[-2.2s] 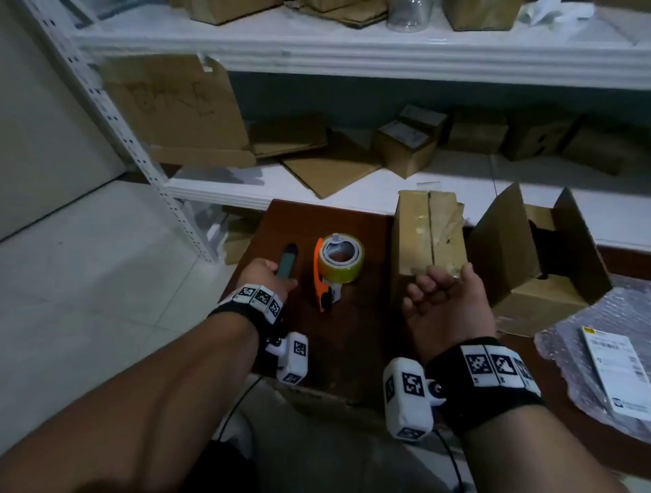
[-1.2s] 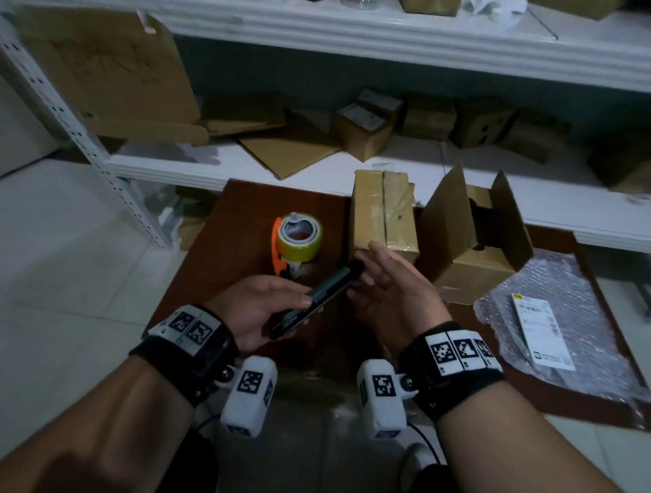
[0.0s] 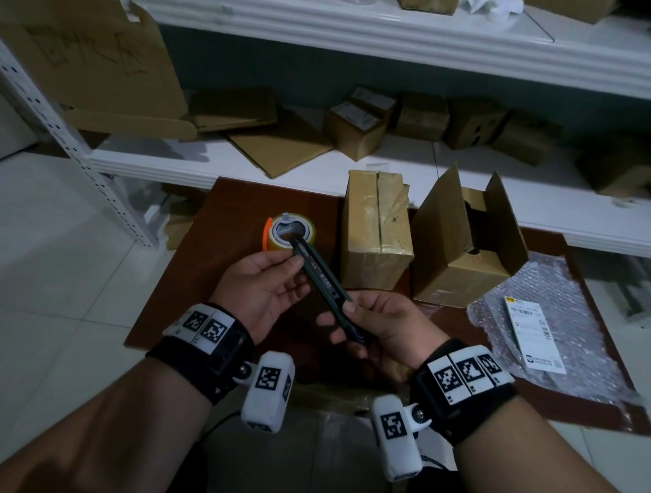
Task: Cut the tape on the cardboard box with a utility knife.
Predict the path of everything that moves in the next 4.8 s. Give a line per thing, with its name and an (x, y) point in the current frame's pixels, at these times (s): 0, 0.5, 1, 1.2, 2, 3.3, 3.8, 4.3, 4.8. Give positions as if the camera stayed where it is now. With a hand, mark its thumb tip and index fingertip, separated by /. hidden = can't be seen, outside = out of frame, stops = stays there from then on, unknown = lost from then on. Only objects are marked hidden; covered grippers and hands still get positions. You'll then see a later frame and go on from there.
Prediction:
dark green utility knife: (328, 288) (336, 289) (337, 289) (338, 288) (433, 238) (428, 259) (438, 257) (431, 265) (407, 260)
taped cardboard box: (376, 228) (376, 228) (376, 228) (376, 228) (376, 228) (378, 268) (385, 274) (372, 286) (351, 297)
left hand: (299, 262)/(304, 254) (306, 266)/(309, 257) (311, 267)/(312, 258) (313, 266)/(313, 257) (331, 232)/(333, 226) (349, 264)/(335, 228) (357, 266)/(341, 226) (362, 291)/(330, 223) (332, 275)/(316, 243)
right hand: (344, 307)/(325, 299) (349, 299)/(338, 307) (349, 295)/(332, 310) (350, 292)/(333, 309) (432, 245)/(413, 251) (432, 272)/(420, 286) (443, 267)/(434, 293) (434, 272)/(428, 291) (411, 268)/(411, 291)

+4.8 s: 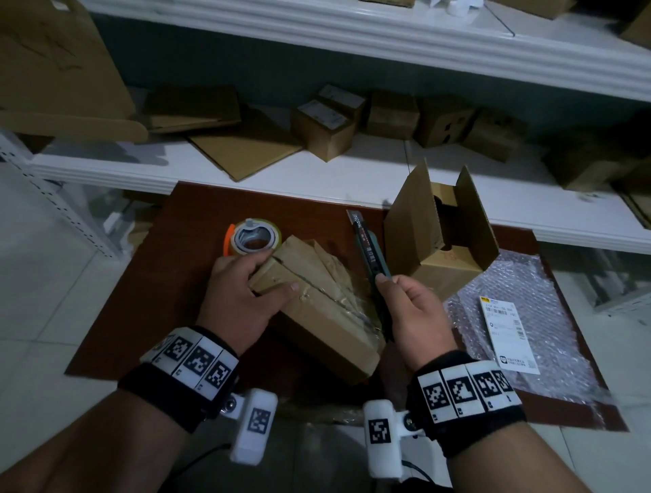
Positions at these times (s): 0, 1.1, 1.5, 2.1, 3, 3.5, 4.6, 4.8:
dark green utility knife: (373, 267) (310, 265) (304, 269) (306, 271) (386, 316) (416, 330) (380, 304) (368, 301)
left hand: (294, 286)/(277, 251) (285, 285)/(277, 278) (285, 283)/(279, 277) (287, 282)/(280, 278) (286, 283)/(281, 283) stops
right hand: (378, 276)/(377, 302) (304, 271)/(318, 268) (298, 277)/(313, 273) (302, 277)/(317, 276) (380, 320)/(389, 306) (409, 331)/(403, 305) (381, 314)/(399, 305) (366, 311)/(386, 304)

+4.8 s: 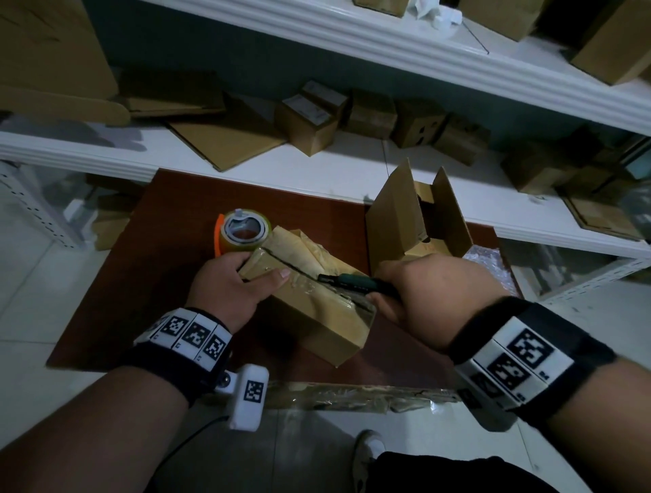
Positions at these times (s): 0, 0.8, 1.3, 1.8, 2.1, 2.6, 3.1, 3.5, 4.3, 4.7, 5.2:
dark green utility knife: (366, 285) (425, 315) (415, 266) (356, 271) (355, 278) (346, 277) (341, 279) (344, 283) (341, 263) (314, 251) (314, 251)
taped cardboard box: (310, 295) (314, 294) (302, 295) (278, 309) (280, 305) (280, 305) (279, 304) (279, 306) (278, 308) stops
left hand: (285, 270)/(279, 273) (286, 269)/(278, 273) (276, 272)/(265, 276) (243, 275)/(240, 263) (251, 272)/(245, 257) (250, 269)/(241, 255) (249, 273)/(243, 257) (245, 272)/(242, 255) (243, 273)/(238, 263) (258, 278)/(250, 270) (258, 276)/(246, 280)
right hand: (365, 293)/(381, 287) (429, 318)/(418, 297) (428, 274)/(431, 293) (365, 277)/(358, 292) (361, 285)/(352, 289) (350, 281)/(350, 283) (347, 286)/(355, 292) (340, 289)/(361, 302) (334, 292)/(347, 258) (287, 302)/(297, 269) (289, 305)/(299, 274)

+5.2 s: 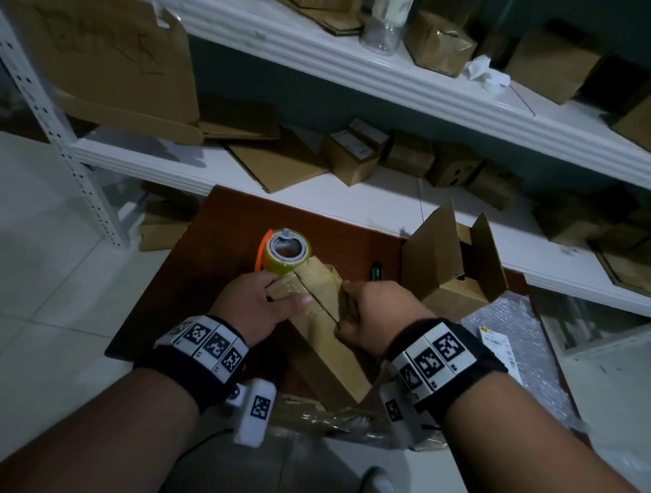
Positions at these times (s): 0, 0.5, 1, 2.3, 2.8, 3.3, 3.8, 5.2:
dark green utility knife: (375, 273) (375, 273) (375, 273) (375, 273) (375, 273) (375, 273) (389, 296) (432, 298)
taped cardboard box: (323, 330) (316, 332) (313, 332) (324, 331) (327, 332) (312, 321) (310, 317) (331, 327)
left hand: (309, 295)/(296, 297) (306, 296)/(289, 303) (308, 293)/(289, 304) (306, 290)/(290, 301) (307, 293)/(292, 303) (285, 281)/(274, 284) (283, 283)/(266, 252) (335, 311)/(337, 284)
right hand: (335, 326)/(344, 298) (334, 339)/(343, 272) (344, 315)/(334, 273) (335, 292)/(328, 264) (369, 350)/(371, 304) (395, 311)/(393, 321) (366, 313)/(387, 319) (414, 301)/(413, 313)

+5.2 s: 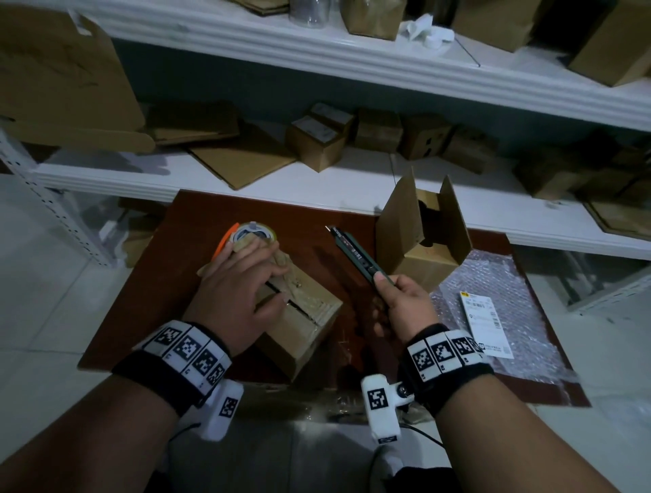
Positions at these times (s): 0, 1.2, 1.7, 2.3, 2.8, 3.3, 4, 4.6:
dark green utility knife: (363, 262) (487, 353) (468, 370) (462, 358) (458, 334) (489, 347) (463, 340) (465, 354)
taped cardboard box: (288, 310) (303, 320) (308, 322) (310, 320) (312, 321) (313, 318) (317, 306) (322, 317)
left hand: (288, 293)/(292, 266) (311, 297)/(323, 275) (319, 295)/(316, 279) (316, 291)/(315, 279) (321, 291)/(318, 275) (325, 301)/(300, 306) (355, 325)/(318, 296) (363, 341)/(315, 305)
right hand: (375, 274)/(375, 285) (406, 326)/(403, 330) (393, 356)/(392, 340) (391, 345)/(397, 333) (390, 328)/(397, 316) (406, 330)/(409, 328) (405, 322)/(402, 333) (398, 332)/(415, 360)

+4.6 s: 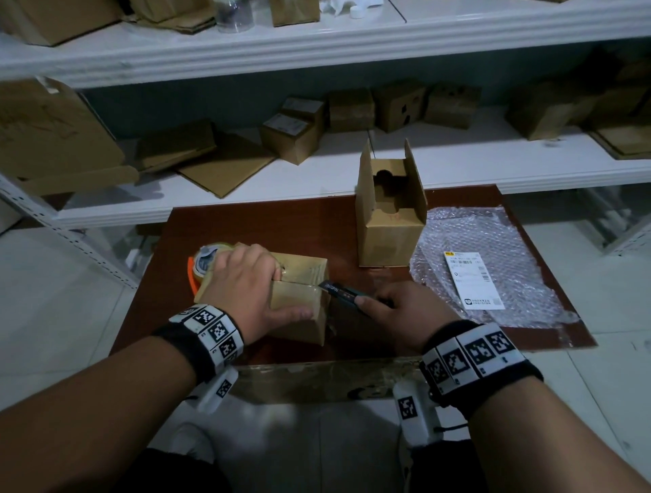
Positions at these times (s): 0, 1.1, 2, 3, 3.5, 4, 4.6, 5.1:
dark green utility knife: (352, 297) (346, 296) (342, 296) (357, 259) (341, 286) (352, 320) (334, 265) (356, 254)
left hand: (314, 309)/(276, 285) (313, 318)/(275, 289) (311, 313)/(277, 290) (314, 312)/(291, 288) (323, 313)/(304, 290) (320, 305)/(300, 284) (255, 291)/(264, 271) (264, 296)/(256, 268)
right hand: (357, 297)/(379, 321) (354, 295)/(378, 319) (348, 295)/(369, 315) (362, 260)/(365, 285) (344, 286)/(357, 305) (351, 320)/(381, 341) (330, 273)/(333, 295) (352, 252)/(343, 273)

